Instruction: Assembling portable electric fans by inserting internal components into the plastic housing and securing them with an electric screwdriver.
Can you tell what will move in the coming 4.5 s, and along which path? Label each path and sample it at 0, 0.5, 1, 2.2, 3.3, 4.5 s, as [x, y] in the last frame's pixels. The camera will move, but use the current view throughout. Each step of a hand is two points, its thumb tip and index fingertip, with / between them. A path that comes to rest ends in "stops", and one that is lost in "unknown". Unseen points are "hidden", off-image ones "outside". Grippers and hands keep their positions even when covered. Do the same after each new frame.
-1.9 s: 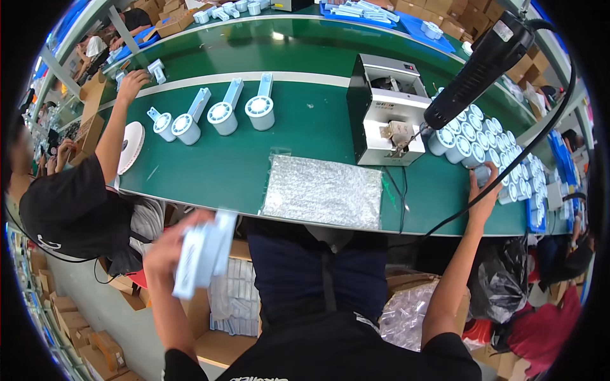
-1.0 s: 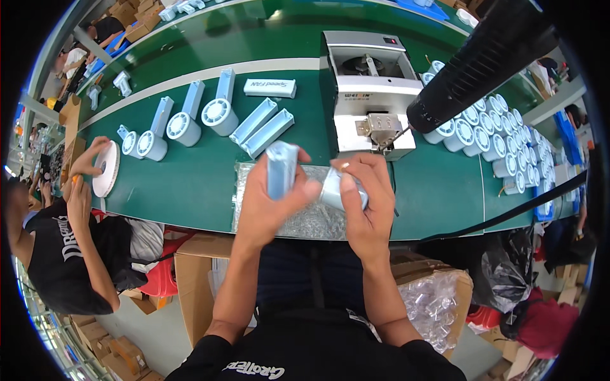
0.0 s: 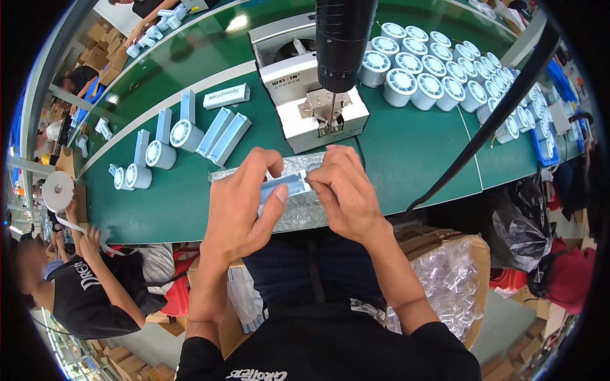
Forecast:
black electric screwdriver: [343, 38] [343, 38] [343, 38] [343, 38] [343, 38] [453, 49]
light blue fan handle: [283, 186] [288, 184] [300, 164] [356, 150] [302, 164] [288, 155]
light blue round fan head: [317, 174] [317, 177] [320, 172] [324, 190] [312, 196] [291, 187]
left hand: [289, 190]/[284, 175] [286, 186]/[295, 171] [286, 172]/[298, 152] [338, 206]/[320, 152] [326, 207]/[304, 167] [306, 197]/[283, 160]
right hand: [310, 186]/[309, 180] [311, 187]/[313, 185] [303, 186]/[317, 131] [330, 180]/[342, 143] [350, 199]/[355, 155] [462, 43]/[469, 18]

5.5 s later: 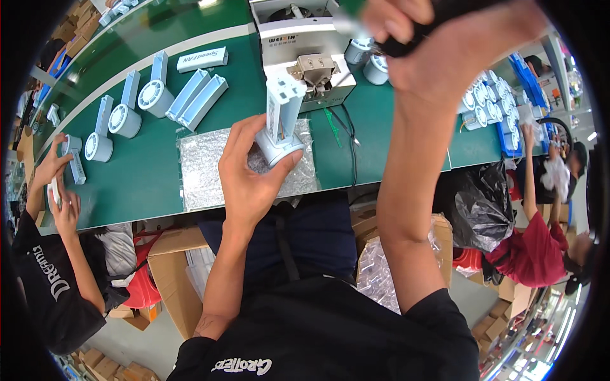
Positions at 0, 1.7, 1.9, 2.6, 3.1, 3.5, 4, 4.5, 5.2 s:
black electric screwdriver: [443, 17] [363, 10] [453, 14] [402, 21] [373, 26] [451, 40] [328, 50] [322, 47] hidden
light blue fan handle: [283, 108] [282, 107] [287, 106] [287, 108] [278, 116] [284, 106] [281, 104] [285, 101] [273, 98]
light blue round fan head: [280, 148] [279, 146] [280, 145] [279, 146] [274, 150] [276, 144] [289, 135] [297, 136] [274, 139]

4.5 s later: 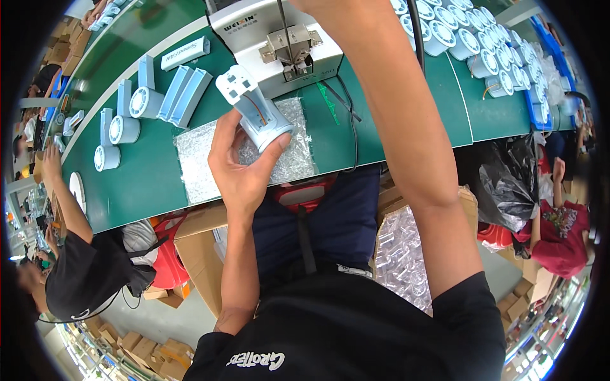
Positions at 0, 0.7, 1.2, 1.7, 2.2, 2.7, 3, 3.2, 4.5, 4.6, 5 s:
black electric screwdriver: [284, 21] hidden hidden hidden hidden [232, 6] outside outside outside stops
light blue fan handle: [244, 95] [264, 81] [274, 81] [262, 80] [267, 82] [265, 79] [211, 134] [65, 174] [85, 144] stops
light blue round fan head: [268, 129] [278, 122] [277, 125] [271, 123] [274, 126] [274, 121] [203, 191] [83, 203] [88, 166] stops
light blue fan handle: [192, 98] [192, 98] [192, 98] [192, 98] [192, 98] [192, 98] [192, 98] [192, 98] [196, 116] stops
light blue round fan head: hidden hidden hidden hidden hidden hidden hidden hidden [462, 53] [502, 98] [304, 145]
left hand: [286, 137]/[255, 106] [289, 132]/[262, 98] [291, 138]/[263, 99] [287, 137]/[260, 96] [290, 139]/[264, 97] [288, 135]/[264, 91] [202, 191]/[180, 151] [76, 202]/[74, 193] [206, 133]/[188, 114] [204, 130]/[185, 111] [181, 121]/[190, 96]

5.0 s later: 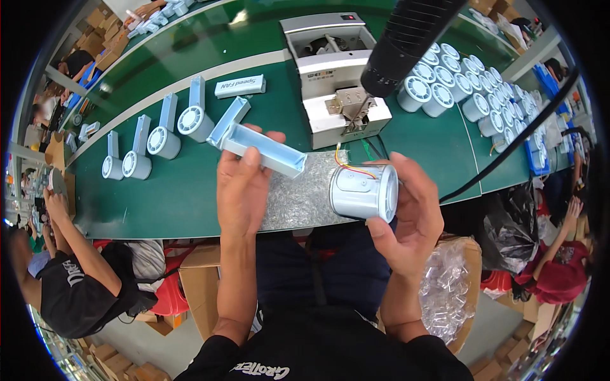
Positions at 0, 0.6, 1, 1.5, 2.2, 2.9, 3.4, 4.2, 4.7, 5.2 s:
black electric screwdriver: [408, 40] [408, 40] [408, 40] [408, 40] [408, 40] [408, 40] [499, 94] [404, 62] [512, 84] [457, 110]
light blue fan handle: [264, 150] [281, 136] [272, 145] [348, 159] [361, 173] [354, 162] [331, 151] [324, 151] [336, 143] [345, 147]
light blue round fan head: [364, 192] [334, 203] [332, 191] [333, 189] [330, 186] [329, 190] [325, 186] [325, 184] [330, 182] [332, 183]
left hand: [248, 149]/[255, 128] [275, 159]/[276, 132] [279, 170]/[269, 131] [349, 189]/[348, 156] [351, 200]/[338, 152] [353, 197]/[333, 161] [348, 193]/[321, 161] [350, 193]/[319, 159] [345, 193]/[323, 157] [349, 192]/[328, 155]
right hand: [363, 222]/[392, 160] [335, 237]/[357, 168] [322, 215]/[350, 162] [351, 167]/[348, 125] [353, 175]/[359, 156] [392, 189]/[395, 148] unknown

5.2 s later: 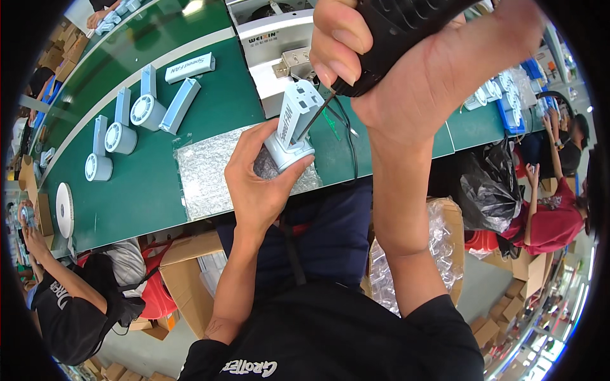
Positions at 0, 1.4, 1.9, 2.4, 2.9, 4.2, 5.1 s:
black electric screwdriver: [400, 33] [433, 31] [418, 27] [477, 35] [508, 55] [511, 60] [410, 27]
light blue fan handle: [297, 111] [286, 108] [286, 110] [342, 106] [342, 106] [342, 106] [285, 112]
light blue round fan head: [290, 151] [285, 148] [283, 146] [310, 126] [310, 126] [310, 126] [291, 150]
left hand: [308, 159]/[282, 122] [301, 155]/[273, 122] [305, 150]/[268, 116] [297, 166]/[288, 157] [299, 168]/[295, 159] [309, 178]/[300, 105] [316, 158]/[282, 126]

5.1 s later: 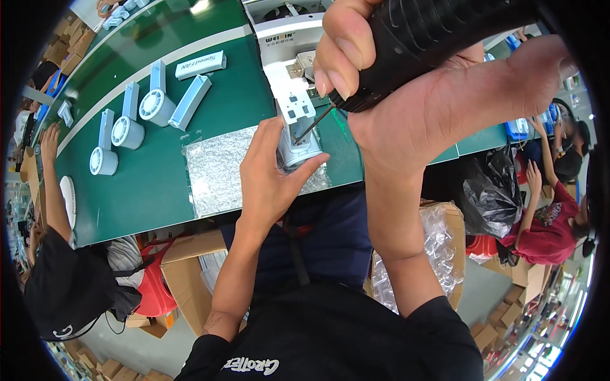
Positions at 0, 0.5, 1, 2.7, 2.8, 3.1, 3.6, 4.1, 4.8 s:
black electric screwdriver: [429, 38] [336, 10] outside outside outside outside outside outside outside
light blue fan handle: [296, 112] [298, 128] [267, 122] [283, 109] [282, 110] [316, 95] [69, 175] [39, 179] [39, 179]
light blue round fan head: [300, 150] [301, 153] [283, 147] [290, 144] [290, 145] [317, 137] [81, 202] [48, 207] [48, 207]
light blue fan handle: [190, 102] [190, 102] [190, 102] [190, 102] [190, 102] [190, 102] [190, 102] [190, 102] [165, 150]
left hand: [325, 158]/[292, 126] [324, 157]/[292, 120] [305, 149]/[275, 117] [308, 146]/[281, 110] [308, 146]/[281, 110] [333, 140]/[299, 108] [81, 191]/[79, 188] [174, 123]/[164, 110] [181, 163]/[183, 143]
right hand: [528, 67]/[340, 46] outside/[293, 50] unknown

